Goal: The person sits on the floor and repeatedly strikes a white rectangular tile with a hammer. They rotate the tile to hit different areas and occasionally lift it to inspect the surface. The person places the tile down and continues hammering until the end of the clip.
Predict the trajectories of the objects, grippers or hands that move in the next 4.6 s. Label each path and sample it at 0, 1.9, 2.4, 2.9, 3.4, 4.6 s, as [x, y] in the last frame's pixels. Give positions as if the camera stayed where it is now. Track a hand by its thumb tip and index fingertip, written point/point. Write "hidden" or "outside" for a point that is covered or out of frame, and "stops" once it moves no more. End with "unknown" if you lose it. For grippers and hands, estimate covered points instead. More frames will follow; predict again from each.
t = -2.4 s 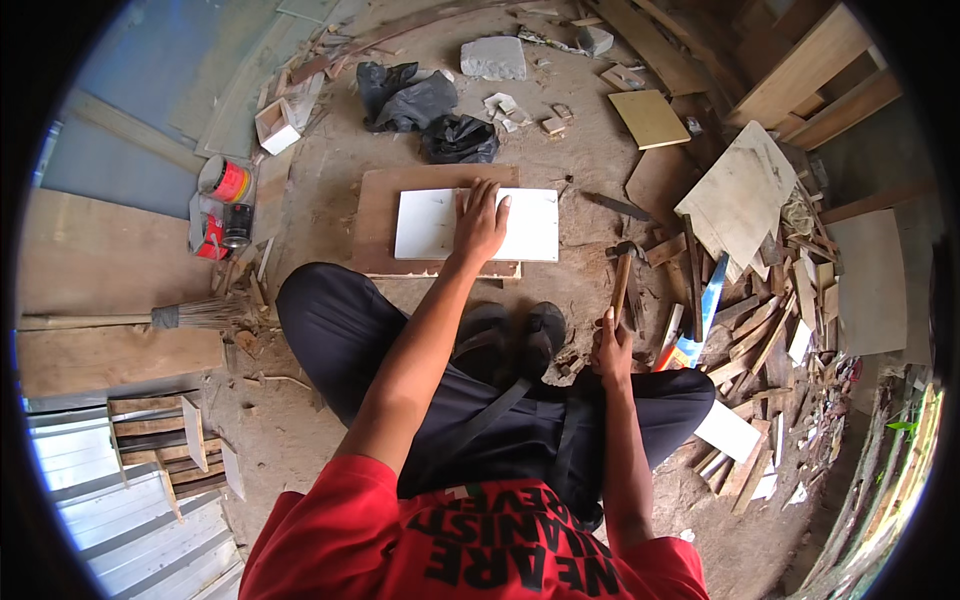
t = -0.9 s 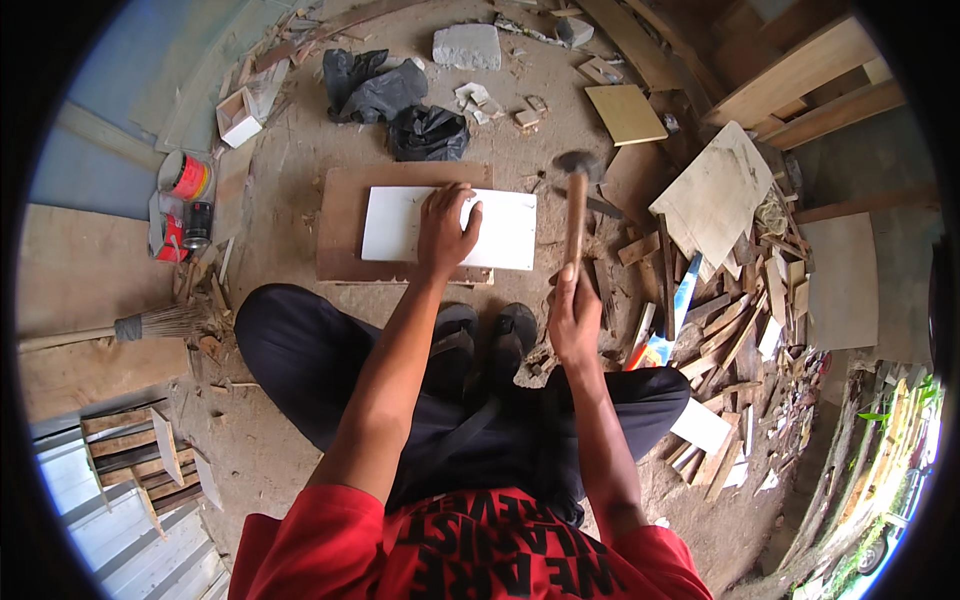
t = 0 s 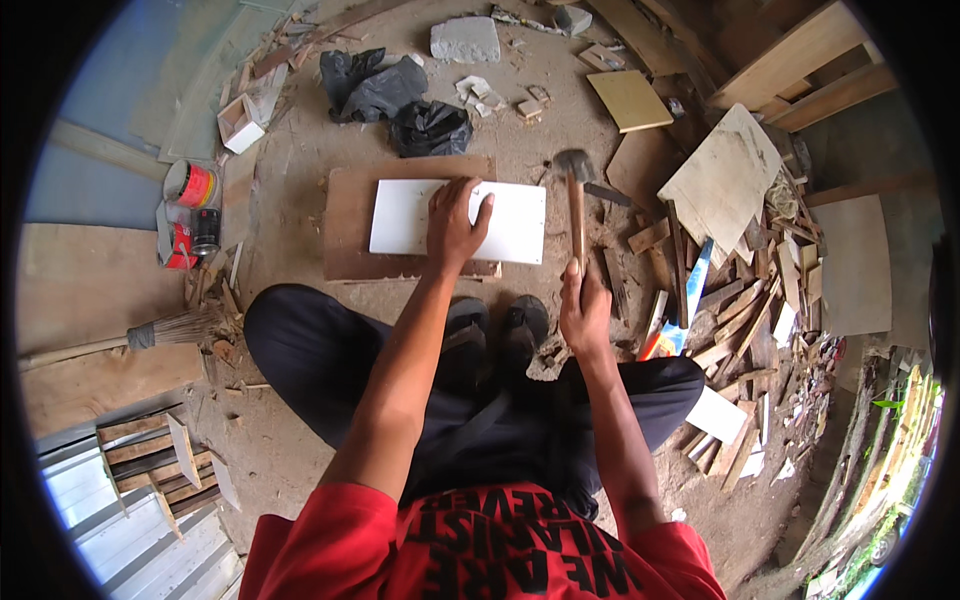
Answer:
white rectangular board: [458, 220] [485, 196] [509, 209] [493, 205] [476, 174] [415, 126]
claw hammer with wooden handle: [578, 234] [575, 279] [615, 292] [606, 279] [581, 240] [539, 266]
left hand: [490, 198]/[479, 181] [508, 147]/[521, 112] [526, 200]/[542, 153] [495, 184]/[500, 139] [470, 145]/[463, 135] [403, 153]/[392, 127]
right hand: [571, 265]/[569, 289] [579, 314]/[579, 327] [644, 325]/[626, 328] [644, 315]/[620, 316] [601, 278]/[588, 284] [539, 297]/[530, 279]

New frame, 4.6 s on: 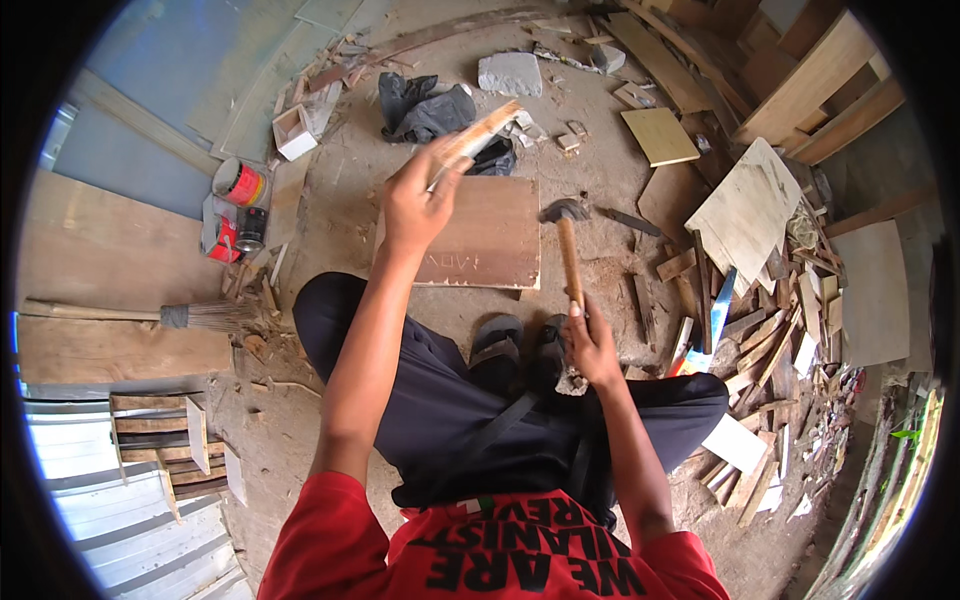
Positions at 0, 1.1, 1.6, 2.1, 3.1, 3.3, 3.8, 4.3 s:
white rectangular board: [471, 142] [485, 241] [485, 241] [485, 241] [523, 244] [530, 244] [535, 246] [538, 248]
claw hammer with wooden handle: [573, 277] [584, 302] [608, 307] [603, 297] [627, 303] [636, 293] [588, 240] [642, 199]
left hand: [461, 162]/[453, 139] [572, 244]/[568, 253] [515, 145]/[506, 161] [484, 191]/[474, 188] [463, 225]/[438, 212] [470, 223]/[446, 206] [479, 218]/[466, 198] [480, 220]/[466, 199]
right hand: [572, 305]/[564, 291] [586, 341]/[599, 321] [603, 333]/[610, 327] [595, 320]/[595, 325] [613, 319]/[610, 325] [614, 321]/[619, 314] [581, 283]/[584, 280] [631, 249]/[610, 245]

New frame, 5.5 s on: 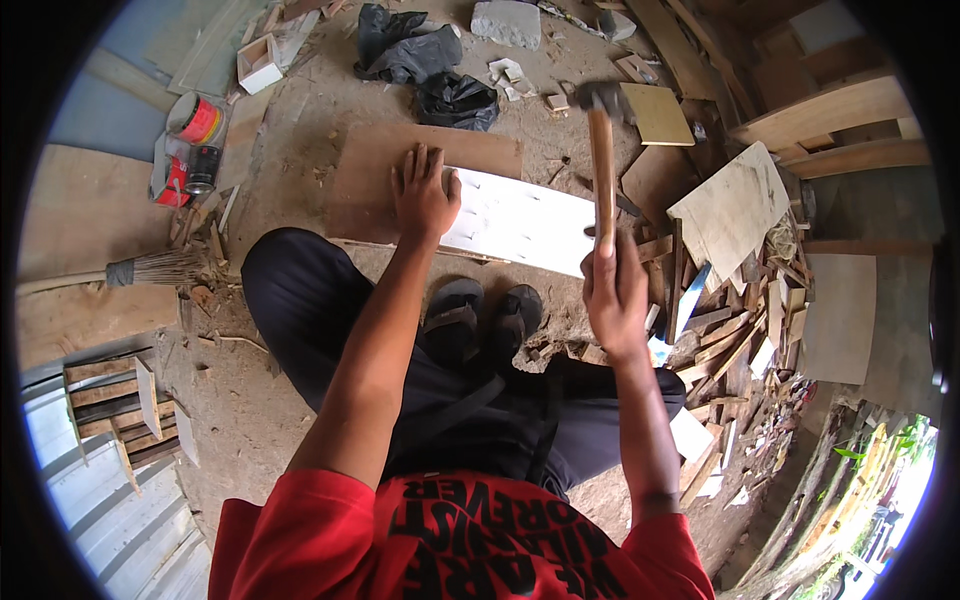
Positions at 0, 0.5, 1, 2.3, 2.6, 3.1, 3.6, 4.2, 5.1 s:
claw hammer with wooden handle: [605, 187] [612, 254] [561, 244] [561, 308] [583, 298] [545, 291] [567, 296] [540, 314] [547, 321]
right hand: [603, 244]/[587, 253] [586, 288]/[570, 293] [563, 279]/[554, 295] [554, 331]/[546, 341] [571, 330]/[555, 352] [554, 323]/[547, 342] [562, 329]/[549, 352] [543, 350]/[537, 363] [551, 351]/[546, 363]

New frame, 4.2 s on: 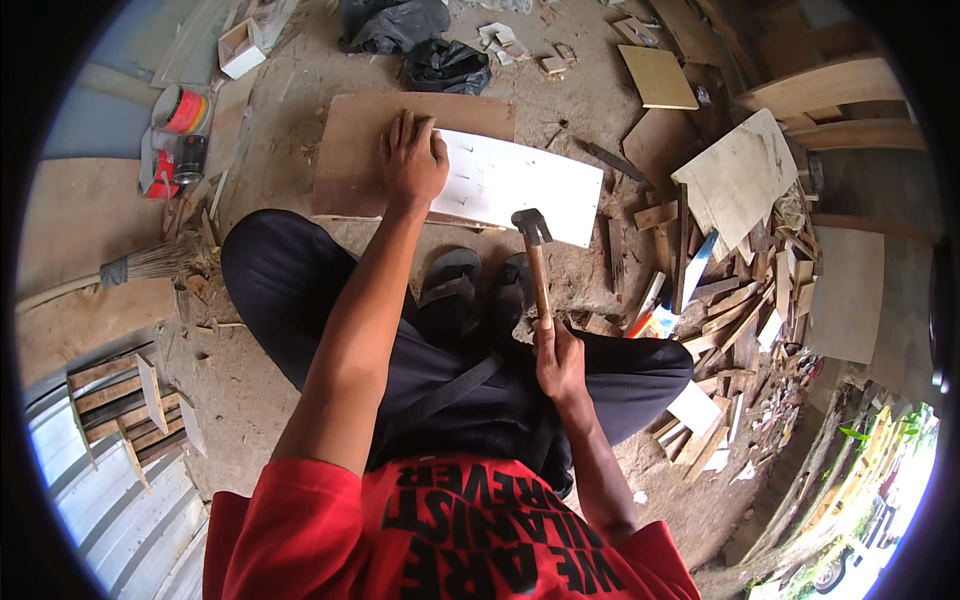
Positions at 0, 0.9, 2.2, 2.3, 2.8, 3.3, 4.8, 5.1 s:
white rectangular board: [514, 186] [515, 186] [503, 176] [502, 171] [507, 169] [494, 137] [508, 140] [515, 139]
claw hammer with wooden handle: [540, 285] [548, 292] [622, 249] [622, 246] [596, 260] [569, 256] [537, 214] [542, 217]
left hand: [436, 137]/[431, 118] [434, 133]/[428, 118] [456, 191]/[424, 125] [441, 222]/[425, 137] [416, 201]/[427, 147] [410, 139]/[407, 108] [442, 158]/[432, 128] [455, 154]/[449, 133]
right hand: [544, 322]/[538, 336] [552, 324]/[547, 336] [603, 248]/[585, 248] [603, 248]/[584, 245] [581, 252]/[567, 261] [571, 278]/[555, 281] [561, 241]/[535, 232] [556, 247]/[533, 238]

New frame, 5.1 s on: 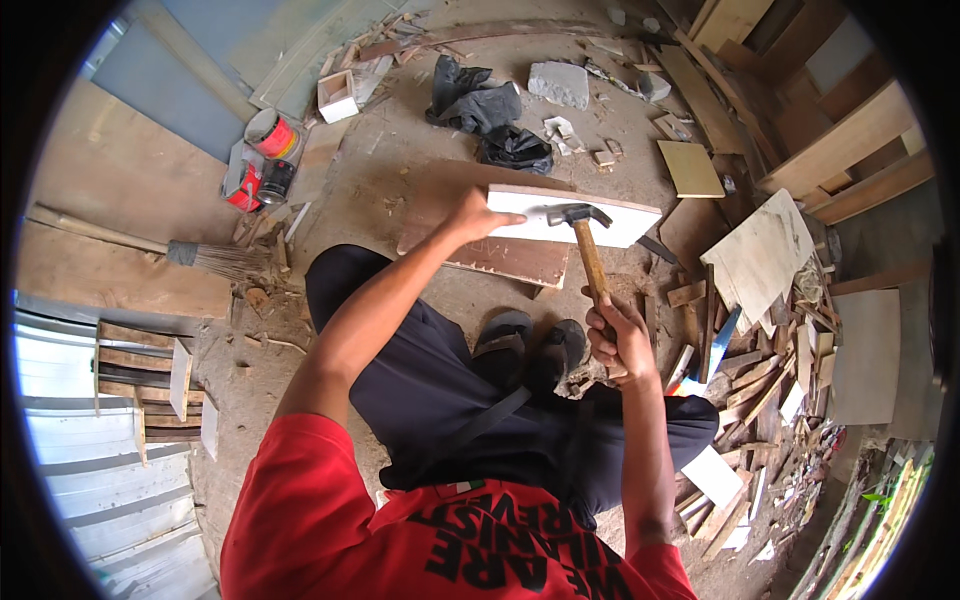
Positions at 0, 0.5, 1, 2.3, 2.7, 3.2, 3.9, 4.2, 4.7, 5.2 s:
white rectangular board: [571, 214] [565, 189] [547, 212] [540, 221] [538, 212] [538, 207] [573, 252] [577, 262] [590, 246] [631, 223]
claw hammer with wooden handle: [593, 270] [617, 270] [597, 299] [614, 319] [603, 306] [616, 312] [604, 349] [609, 351] [625, 333] [634, 305]
left hand: [524, 221]/[520, 204] [518, 227]/[544, 206] [550, 244]/[549, 232] [531, 181]/[510, 164] [554, 250]/[518, 184] [558, 236]/[532, 172] [531, 291]/[582, 243] [530, 299]/[588, 251] [532, 239]/[564, 184] [554, 230]/[549, 212]
right hand: [603, 293]/[584, 288] [605, 306]/[599, 292] [587, 338]/[601, 321] [600, 343]/[604, 347] [593, 330]/[598, 331] [603, 334]/[606, 338] [624, 385]/[607, 360] [633, 392]/[614, 363] [644, 386]/[636, 350] [643, 355]/[634, 330]

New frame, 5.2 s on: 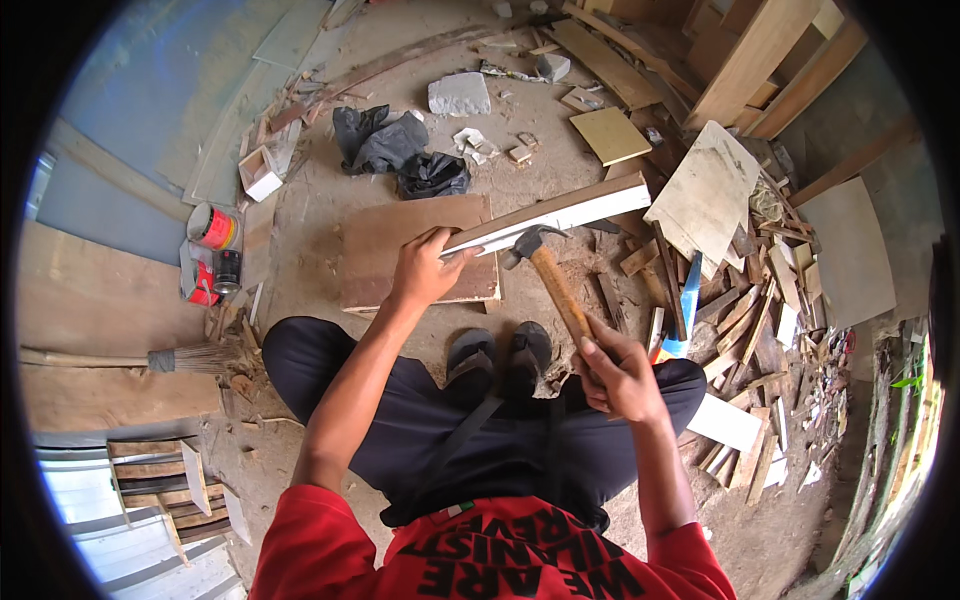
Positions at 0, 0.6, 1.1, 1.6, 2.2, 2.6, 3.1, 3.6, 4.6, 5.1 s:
white rectangular board: [546, 214] [532, 218] [493, 190] [484, 247] [484, 248] [484, 248] [484, 248] [484, 248] [505, 208] [510, 252]
claw hammer with wooden handle: [564, 297] [525, 309] [581, 286] [586, 305] [556, 316] [553, 315] [558, 310] [598, 302] [597, 311] [540, 352]
left hand: [470, 249]/[460, 232] [458, 248]/[443, 239] [431, 240]/[427, 216] [431, 281]/[433, 257] [534, 278]/[533, 273] [531, 278]/[527, 268] [532, 284]/[529, 281] [434, 153]/[417, 148] [493, 237]/[499, 187] [462, 292]/[496, 245]
right hand: [585, 344]/[574, 320] [534, 356]/[536, 322] [578, 332]/[591, 297] [579, 344]/[594, 317] [562, 358]/[571, 326] [561, 357]/[568, 324] [565, 353]/[574, 322] [589, 341]/[607, 317] [590, 351]/[595, 328] [568, 387]/[550, 365]

